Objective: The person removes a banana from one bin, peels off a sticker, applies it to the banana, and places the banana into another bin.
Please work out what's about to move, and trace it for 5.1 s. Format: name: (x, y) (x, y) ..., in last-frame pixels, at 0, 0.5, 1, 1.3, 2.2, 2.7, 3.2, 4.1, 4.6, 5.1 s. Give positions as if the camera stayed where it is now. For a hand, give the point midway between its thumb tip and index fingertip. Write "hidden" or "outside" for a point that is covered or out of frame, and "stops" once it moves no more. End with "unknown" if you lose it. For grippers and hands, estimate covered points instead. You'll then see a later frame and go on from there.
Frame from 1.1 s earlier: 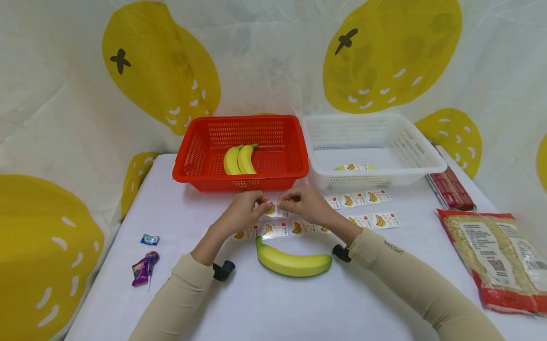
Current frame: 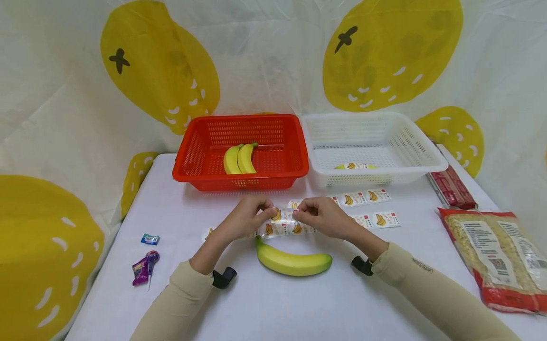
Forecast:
white sticker with banana picture: (284, 215) (289, 254) (290, 259) (290, 259) (290, 262) (290, 261) (290, 261) (290, 261) (291, 261) (295, 258)
left hand: (281, 217) (286, 253) (284, 256) (284, 256) (287, 263) (287, 263) (287, 262) (286, 263) (286, 262) (289, 258)
right hand: (303, 221) (310, 261) (310, 266) (311, 266) (309, 264) (303, 267) (304, 268) unknown

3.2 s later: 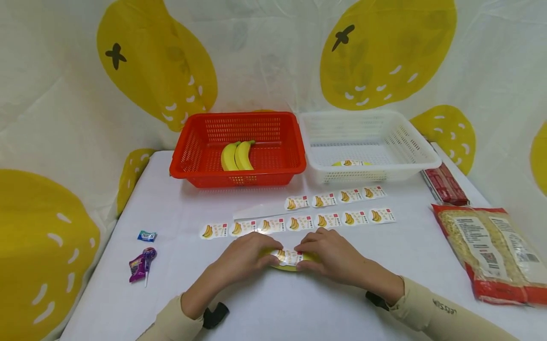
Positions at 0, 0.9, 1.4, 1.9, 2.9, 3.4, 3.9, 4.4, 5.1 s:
yellow banana with green tips: (289, 262) (291, 260) (292, 259) (296, 256) (348, 146) (352, 147) (348, 153) (346, 154) (340, 155)
white sticker with banana picture: (288, 257) (289, 257) (289, 257) (293, 254) (348, 143) (353, 145) (350, 150) (348, 151) (345, 153)
left hand: (285, 258) (284, 258) (284, 258) (288, 254) (344, 145) (348, 148) (346, 153) (346, 150) (343, 134)

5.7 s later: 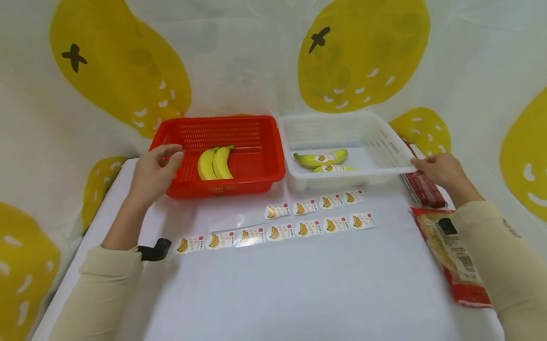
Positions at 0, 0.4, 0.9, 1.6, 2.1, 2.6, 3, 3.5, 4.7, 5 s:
yellow banana with green tips: (220, 163) (220, 163) (220, 163) (220, 163) (220, 163) (220, 163) (220, 163) (220, 163) (224, 149) (226, 141)
left hand: (187, 150) (141, 171) (145, 173) stops

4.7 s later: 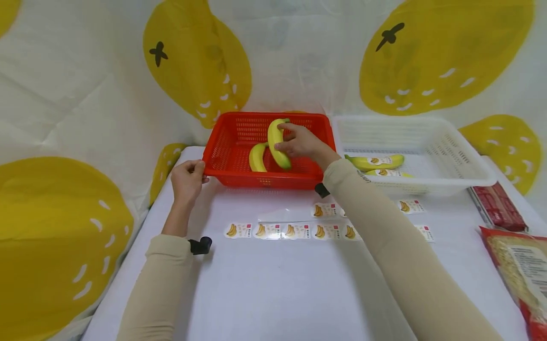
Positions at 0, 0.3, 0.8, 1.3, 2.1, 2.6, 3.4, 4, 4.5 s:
yellow banana with green tips: (276, 144) (280, 136) (291, 155) (299, 200) (313, 258) stops
left hand: (207, 161) (206, 161) (207, 162) (206, 162) (206, 161) (204, 159) (307, 207) (312, 210) (314, 208)
right hand: (281, 136) (286, 127) (299, 150) (307, 197) (320, 257) (322, 259) (322, 259) (322, 259) (326, 244)

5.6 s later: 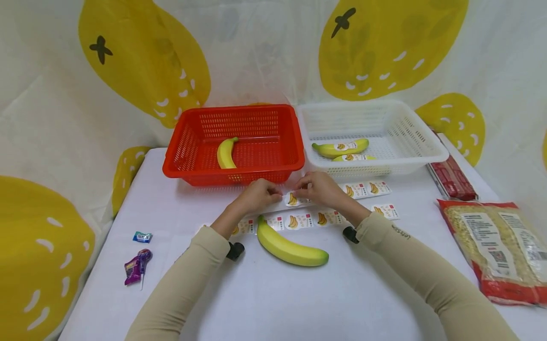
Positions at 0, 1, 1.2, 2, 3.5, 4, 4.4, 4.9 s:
white sticker with banana picture: (295, 199) (295, 196) (292, 198) (287, 205) (283, 243) stops
left hand: (288, 200) (291, 193) (293, 201) (284, 206) (278, 240) (279, 235) (281, 244) (281, 244)
right hand: (299, 194) (299, 193) (295, 197) (304, 208) (304, 253) (304, 253) (304, 252) (301, 244)

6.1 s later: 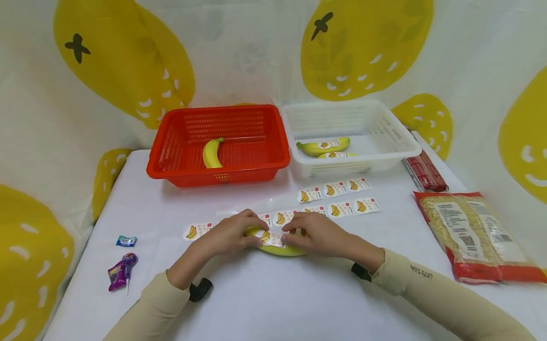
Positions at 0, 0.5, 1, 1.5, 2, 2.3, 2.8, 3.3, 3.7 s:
yellow banana with green tips: (278, 244) (279, 245) (279, 244) (279, 245) (281, 237) (291, 208) (328, 144) (344, 145) (341, 154)
white sticker with banana picture: (273, 239) (274, 239) (273, 240) (273, 240) (274, 233) (283, 205) (323, 140) (345, 140) (343, 154)
left hand: (270, 239) (270, 240) (270, 240) (270, 239) (269, 232) (278, 204) (317, 142) (340, 141) (339, 154)
right hand: (289, 236) (385, 135) unknown

